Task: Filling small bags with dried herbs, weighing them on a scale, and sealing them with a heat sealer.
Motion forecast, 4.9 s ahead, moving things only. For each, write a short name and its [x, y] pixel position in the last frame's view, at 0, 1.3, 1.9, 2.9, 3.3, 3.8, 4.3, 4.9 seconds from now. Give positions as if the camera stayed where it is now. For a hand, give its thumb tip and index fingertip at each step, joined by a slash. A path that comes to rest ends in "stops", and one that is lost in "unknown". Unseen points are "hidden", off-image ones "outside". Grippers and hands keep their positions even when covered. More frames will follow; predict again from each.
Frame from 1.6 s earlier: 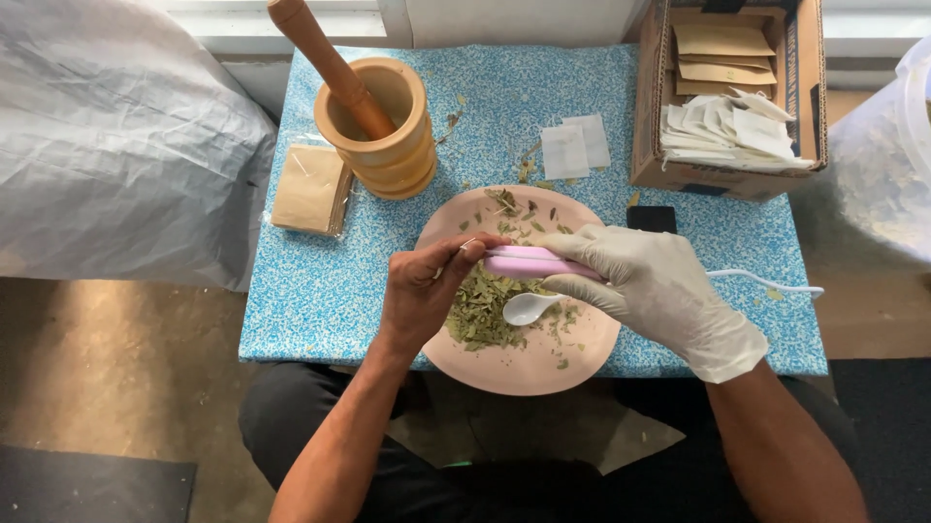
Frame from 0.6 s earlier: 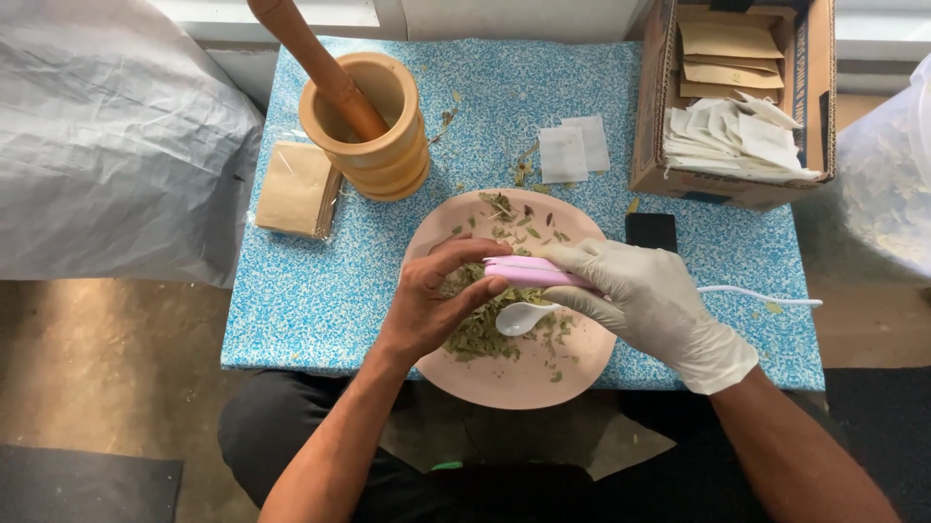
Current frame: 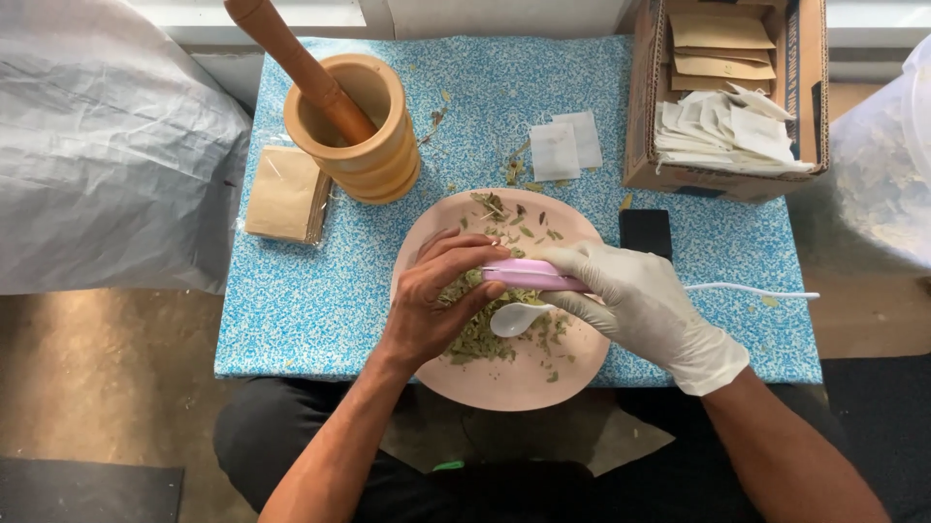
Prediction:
pink heat sealer: [554, 278] [572, 270] [568, 278] [567, 277] stops
white drawstring tea bag: hidden [506, 266] [520, 286] [519, 291] stops
left hand: [507, 284]/[507, 248] [497, 274]/[500, 232] [502, 282]/[511, 265] [502, 285]/[511, 274] [506, 289]/[513, 277] [508, 295]/[512, 285] [509, 297]/[504, 295] [513, 305]/[512, 290]

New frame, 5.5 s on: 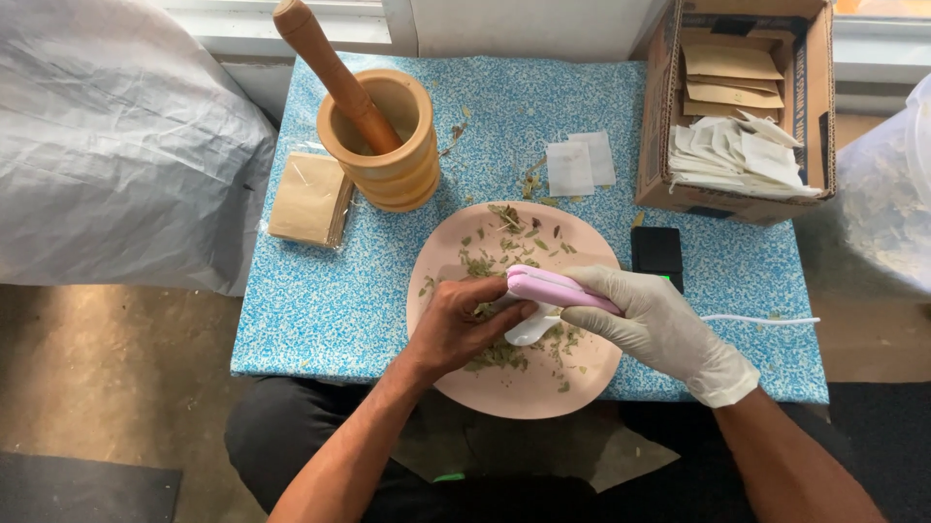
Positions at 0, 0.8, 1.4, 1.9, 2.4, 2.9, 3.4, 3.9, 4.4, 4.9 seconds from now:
pink heat sealer: [575, 293] [587, 288] [590, 287] [589, 290] [591, 291] [591, 292] [589, 292] [598, 277] [592, 279] [588, 280]
white drawstring tea bag: [534, 309] [531, 297] [533, 297] [533, 301] [535, 303] [536, 305] [536, 307] [542, 292] stops
left hand: [531, 310]/[531, 298] [533, 317]/[535, 291] [531, 316]/[533, 293] [532, 321]/[533, 301] [531, 325]/[539, 303] [530, 326]/[535, 311] [533, 324]/[522, 329] [523, 308]/[541, 294] [537, 295]/[524, 316] [538, 293]/[524, 318]
right hand: [562, 314]/[548, 272] [557, 301]/[543, 272] [562, 297]/[546, 270] [562, 302]/[545, 276] [570, 303]/[552, 275] [563, 307]/[546, 277] [564, 307]/[546, 277] [572, 289]/[559, 264] [568, 291]/[554, 264] [559, 294]/[546, 257]

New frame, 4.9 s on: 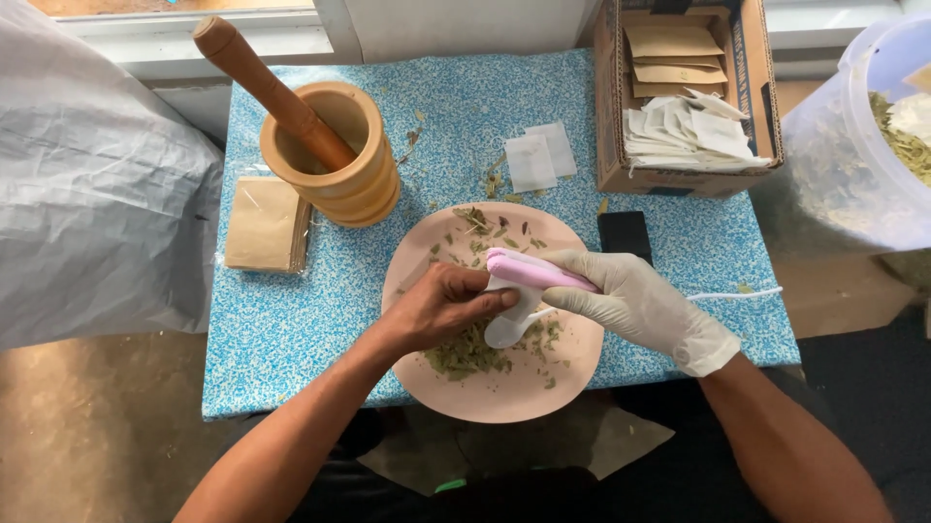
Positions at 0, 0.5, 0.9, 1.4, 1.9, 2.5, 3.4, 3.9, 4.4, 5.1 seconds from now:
pink heat sealer: [560, 279] [592, 270] [686, 232] [721, 245] [714, 247] [717, 264] stops
white drawstring tea bag: [514, 295] [509, 279] [488, 266] [479, 263] [481, 266] [492, 280] [492, 288] [727, 82] hidden hidden
left hand: [512, 297]/[502, 324] [504, 295]/[491, 324] [484, 289]/[470, 317] [476, 284]/[441, 310] [478, 285]/[450, 314] [483, 303]/[491, 311] [487, 307]/[496, 305] [472, 282]/[484, 238] [455, 276]/[463, 243] [433, 258]/[442, 244]
right hand: [533, 297]/[516, 259] [566, 296]/[560, 237] [669, 253]/[666, 209] [702, 270]/[734, 246] [694, 270]/[725, 237] [529, 297]/[494, 265] [497, 286]/[488, 276] [762, 66]/[748, 52] [735, 122]/[738, 116] [537, 194]/[536, 170]

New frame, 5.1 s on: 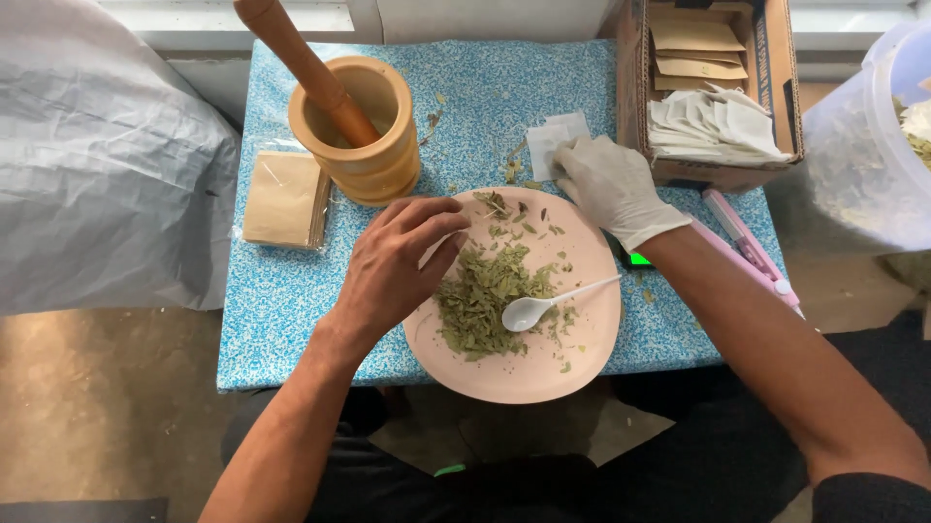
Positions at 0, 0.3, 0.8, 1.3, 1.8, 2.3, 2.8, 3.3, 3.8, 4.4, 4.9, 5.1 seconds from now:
white drawstring tea bag: [570, 128] [563, 161] [525, 227] [531, 199] [500, 262] [475, 249] [493, 233] [498, 230] [499, 246] [492, 256] [496, 257] [502, 236]
white drawstring tea bag: [545, 150] [553, 137] [549, 159] [582, 153] [600, 149] [579, 115] [579, 134] stops
left hand: [463, 236]/[473, 222] [465, 236]/[477, 222] [479, 235]/[474, 182] [500, 234]/[489, 172] [502, 243]/[511, 230] [471, 219]/[483, 231] [478, 224]/[490, 201] [479, 234]/[473, 223] [472, 230]/[488, 223] [469, 233]/[490, 219] [479, 234]/[498, 202] [496, 246]/[475, 173]
right hand: [559, 180]/[559, 156] [566, 147]/[572, 134] [592, 149]/[582, 150] [619, 141]/[610, 145] [651, 116]/[633, 108] [594, 113]/[596, 98] [489, 258]/[486, 229] [516, 236]/[511, 221] [526, 236]/[510, 207] [525, 240]/[508, 223] [520, 248]/[507, 231] [533, 229]/[534, 225]

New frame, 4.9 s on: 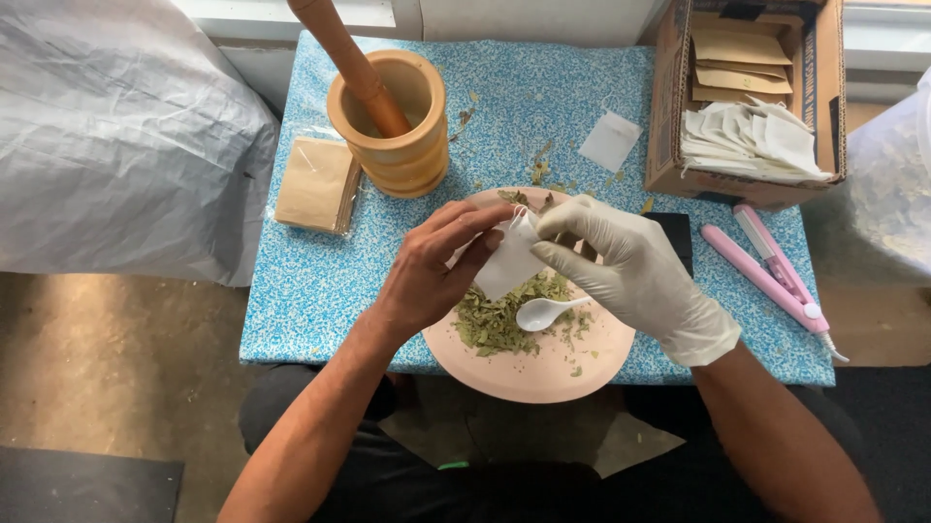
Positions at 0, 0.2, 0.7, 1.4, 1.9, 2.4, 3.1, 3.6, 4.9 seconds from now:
white drawstring tea bag: [512, 256] [520, 237] [507, 254] [510, 254] [502, 260] [506, 266] [477, 227] [460, 223] [478, 244]
left hand: [498, 233]/[519, 203] [513, 246]/[498, 172] [545, 284]/[528, 201] [526, 272]/[529, 205] [537, 280]/[527, 182] [536, 291]/[540, 208] [495, 254]/[483, 198] [477, 249]/[465, 193] [492, 273]/[491, 207]
right hand: [537, 250]/[525, 232] [552, 232]/[553, 228] [563, 250]/[518, 232] [533, 287]/[519, 239] [512, 267]/[491, 245] [534, 278]/[515, 262] [582, 272]/[584, 241] [576, 296]/[588, 302] [567, 319]/[564, 305]

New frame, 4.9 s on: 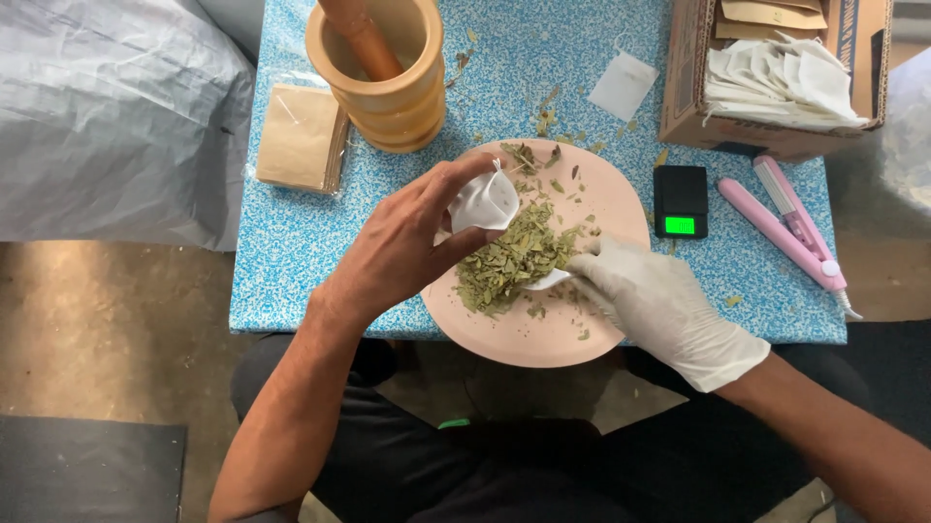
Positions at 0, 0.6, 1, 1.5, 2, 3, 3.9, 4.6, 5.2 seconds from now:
white drawstring tea bag: [483, 202] [511, 241] [510, 244] [511, 247] [501, 233] [479, 222] [505, 248] [500, 248] [466, 211]
white plastic spoon: [561, 275] [608, 237] [601, 226] [556, 233] [561, 199] [563, 237] [590, 219] [533, 238] [589, 175]
left hand: [498, 234]/[497, 160] [513, 270]/[527, 205] [514, 274]/[528, 209] [522, 277]/[526, 214] [508, 267]/[509, 203] [491, 259]/[485, 186] [521, 281]/[515, 217] [517, 278]/[510, 219] [488, 244]/[468, 189]
right hand: [575, 282]/[572, 266] [632, 242]/[621, 223] [630, 223]/[623, 208] [641, 182]/[628, 232] [650, 134]/[655, 181] [578, 234]/[578, 232] [604, 215]/[591, 203] [612, 181]/[607, 227] [682, 140]/[662, 170]

